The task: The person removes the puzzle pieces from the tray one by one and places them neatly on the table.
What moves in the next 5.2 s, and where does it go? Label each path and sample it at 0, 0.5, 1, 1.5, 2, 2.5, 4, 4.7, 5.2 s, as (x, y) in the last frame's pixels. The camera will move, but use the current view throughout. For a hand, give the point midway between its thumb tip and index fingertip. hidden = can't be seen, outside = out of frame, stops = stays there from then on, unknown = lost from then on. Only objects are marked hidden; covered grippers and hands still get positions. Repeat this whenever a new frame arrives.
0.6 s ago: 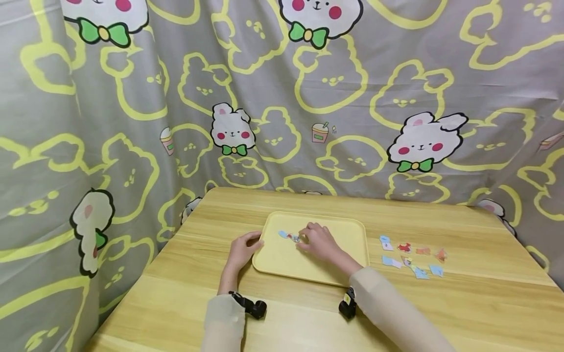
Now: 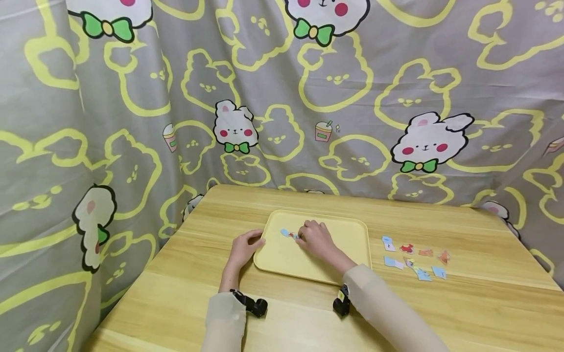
joined blue and red puzzle pieces: (291, 235) (291, 235) (295, 233) (297, 230) (301, 230) (313, 231) (359, 234) (384, 237) (396, 241)
right hand: (298, 241) (299, 241) (301, 241) (303, 239) (307, 240) (319, 241) (365, 245) (391, 248) (406, 252)

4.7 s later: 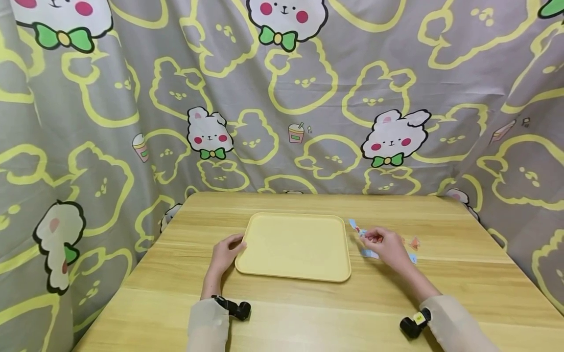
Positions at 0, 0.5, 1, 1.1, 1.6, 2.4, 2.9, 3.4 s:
joined blue and red puzzle pieces: (358, 230) (369, 233) (385, 236) (388, 237) (403, 243) (428, 252) (430, 254) (430, 258)
right hand: (365, 240) (378, 242) (395, 248) (397, 248) (414, 255) (439, 265) (441, 268) (442, 270)

